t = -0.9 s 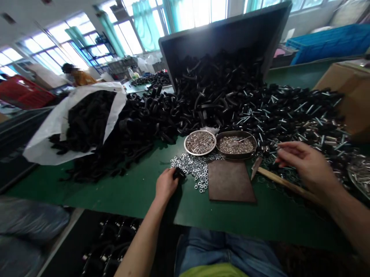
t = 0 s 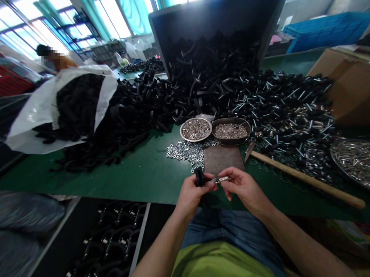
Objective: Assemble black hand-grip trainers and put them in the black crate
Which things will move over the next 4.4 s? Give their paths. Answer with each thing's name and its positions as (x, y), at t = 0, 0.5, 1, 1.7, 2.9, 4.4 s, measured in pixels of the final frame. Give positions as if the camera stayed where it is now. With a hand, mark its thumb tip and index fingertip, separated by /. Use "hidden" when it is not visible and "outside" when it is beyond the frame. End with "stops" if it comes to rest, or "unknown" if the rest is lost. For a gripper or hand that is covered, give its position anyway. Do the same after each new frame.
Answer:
black grip trainer handle: (200, 182) (199, 182) (213, 194) (214, 193) (214, 184) hidden
steel coil spring: (224, 178) (220, 177) (222, 172) (220, 171) (213, 164) hidden
adjusting screw with black knob: hidden hidden hidden hidden (258, 138) (214, 170)
left hand: (215, 182)/(213, 177) (215, 182)/(214, 179) (224, 181)/(220, 185) (218, 177)/(222, 186) (206, 162)/(221, 173) unknown
right hand: (220, 182)/(219, 178) (220, 179)/(218, 175) (224, 174)/(219, 170) (253, 164)/(252, 164) (256, 137)/(260, 136) (218, 167)/(215, 163)

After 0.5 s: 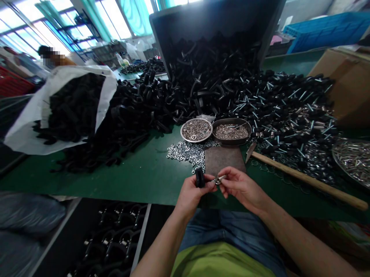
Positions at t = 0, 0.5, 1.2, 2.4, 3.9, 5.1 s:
black grip trainer handle: (200, 183) (215, 195) (215, 194) (215, 185) hidden (217, 172)
steel coil spring: (221, 178) (223, 174) (221, 172) (214, 165) hidden (223, 161)
adjusting screw with black knob: hidden hidden hidden (259, 139) (216, 171) (220, 173)
left hand: (216, 183)/(215, 180) (225, 182)/(221, 186) (219, 178)/(224, 187) (207, 163)/(222, 174) unknown
right hand: (222, 181)/(219, 176) (226, 175)/(220, 171) (254, 165)/(253, 165) (257, 138)/(261, 137) (219, 168)/(216, 165) (200, 126)/(199, 128)

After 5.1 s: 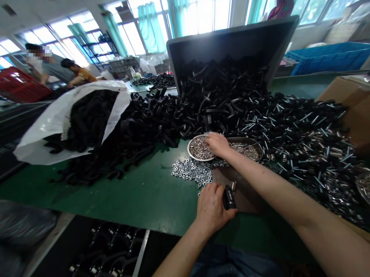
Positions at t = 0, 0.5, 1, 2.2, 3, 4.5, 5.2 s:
wooden-handled hammer: (329, 216) (329, 216) (329, 216) (329, 216) (329, 216) (326, 218) (340, 223)
black grip trainer handle: (227, 199) (227, 199) (226, 199) (223, 206) (225, 196) (226, 195) (250, 213)
steel coil spring: (234, 186) (234, 186) hidden (224, 179) (233, 183) (237, 188) (238, 186)
adjusting screw with black knob: (231, 200) (230, 199) (229, 199) (217, 186) (230, 196) (231, 196) (243, 196)
left hand: (235, 211)/(226, 191) (234, 211)/(227, 192) (234, 209)/(227, 193) (214, 181)/(223, 187) (238, 207)/(231, 185) (237, 209)/(225, 189) (155, 154)/(151, 153)
right hand: (208, 144)/(207, 146) (223, 167)/(220, 167) (230, 189)/(228, 192) (241, 178)/(239, 177) (236, 189)/(234, 189) (285, 198)/(279, 185) (244, 191)/(243, 194)

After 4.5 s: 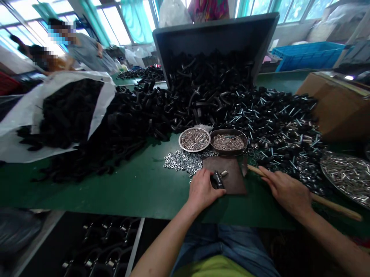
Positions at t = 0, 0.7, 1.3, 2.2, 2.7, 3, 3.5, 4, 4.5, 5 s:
black grip trainer handle: (215, 182) (236, 195) (234, 192) (227, 215) (225, 211) (229, 215) (226, 195) stops
black hooked grip trainer handle: hidden hidden (163, 168) (208, 194) (210, 197) (214, 199) (210, 191) stops
steel coil spring: (224, 174) (225, 172) (226, 170) (222, 180) (223, 183) (224, 187) (217, 173) stops
adjusting screw with black knob: (219, 181) (229, 180) (239, 179) (230, 189) (230, 185) (230, 183) stops
left hand: (224, 191)/(214, 175) (146, 147)/(142, 146) (165, 169)/(163, 162) (226, 193)/(215, 176) (228, 203)/(212, 174) (230, 208)/(219, 177) (189, 143)/(189, 142) (188, 141)/(187, 142) (194, 154)/(191, 157) (215, 176)/(212, 176)
right hand: (265, 179)/(260, 169) (231, 176)/(230, 179) (228, 175)/(224, 176) (232, 184)/(227, 185) (218, 186)/(222, 192) (220, 187)/(221, 190) (205, 142)/(205, 144) (191, 139)/(190, 140) (215, 150)/(210, 150) (220, 164)/(214, 163)

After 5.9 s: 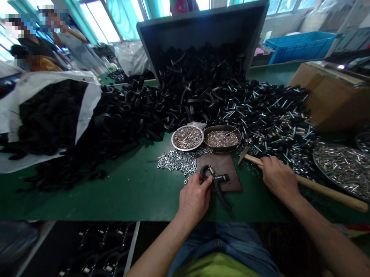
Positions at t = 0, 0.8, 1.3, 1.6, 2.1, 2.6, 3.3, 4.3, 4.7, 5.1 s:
wooden-handled hammer: (295, 178) (292, 189) (266, 173) (266, 173) (266, 173) (266, 173) (266, 173) (295, 183) (270, 182) (258, 186)
black grip trainer handle: (221, 193) (199, 178) (207, 184) (204, 187) stops
black hooked grip trainer handle: (203, 183) (209, 180) (220, 184) stops
steel coil spring: (211, 170) (204, 160) (209, 168) stops
adjusting screw with black knob: (225, 178) (209, 176) (198, 174) (197, 174) (197, 174) (196, 174) (196, 174) hidden hidden hidden
left hand: (208, 189)/(213, 177) (209, 185)/(209, 177) (217, 190)/(214, 177) (214, 151)/(215, 149) (228, 141)/(227, 140) (219, 137)/(220, 138) (194, 163)/(192, 167) (214, 175)/(210, 173) (213, 175)/(207, 172) (214, 176)/(207, 171)
right hand: (260, 166)/(261, 163) (257, 177)/(252, 169) (231, 139)/(233, 139) (230, 140)/(231, 140) (234, 135)/(231, 135) (221, 152)/(219, 153) (210, 163)/(209, 164) (265, 176)/(268, 175) (240, 165)/(231, 153) (234, 170)/(227, 159)

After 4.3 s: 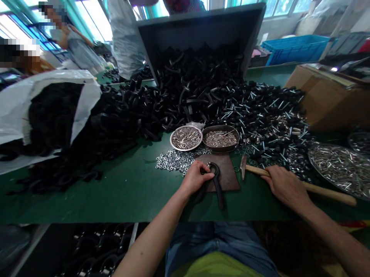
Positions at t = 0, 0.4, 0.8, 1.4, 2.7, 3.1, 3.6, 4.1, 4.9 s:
wooden-handled hammer: (292, 182) (269, 181) (257, 185) (267, 193) (279, 181) (284, 182) stops
black grip trainer handle: (202, 189) (202, 189) (202, 189) (203, 188) hidden hidden (121, 194) stops
black hooked grip trainer handle: (219, 185) (219, 185) (219, 186) (219, 189) hidden hidden hidden (135, 189) (135, 189)
adjusting screw with black knob: hidden hidden hidden (195, 174) hidden hidden (117, 182) stops
black grip trainer handle: hidden hidden hidden hidden hidden (167, 110) (149, 173) (171, 170) (194, 191)
steel coil spring: hidden hidden hidden hidden hidden hidden hidden (249, 145) (214, 187)
left hand: (213, 174)/(209, 172) (212, 175)/(206, 172) (213, 175)/(206, 170) (203, 189)/(202, 187) (175, 118)/(171, 120) (172, 108)/(166, 109) (146, 161)/(149, 161) (169, 172)/(172, 170) (208, 185)/(204, 181)
right hand: (263, 176)/(266, 175) (239, 165)/(230, 152) (233, 169)/(226, 158) (240, 182)/(228, 169) (264, 184)/(260, 174) (266, 171)/(261, 166) (247, 139)/(250, 141) (249, 145)/(249, 142) (218, 188)/(218, 188)

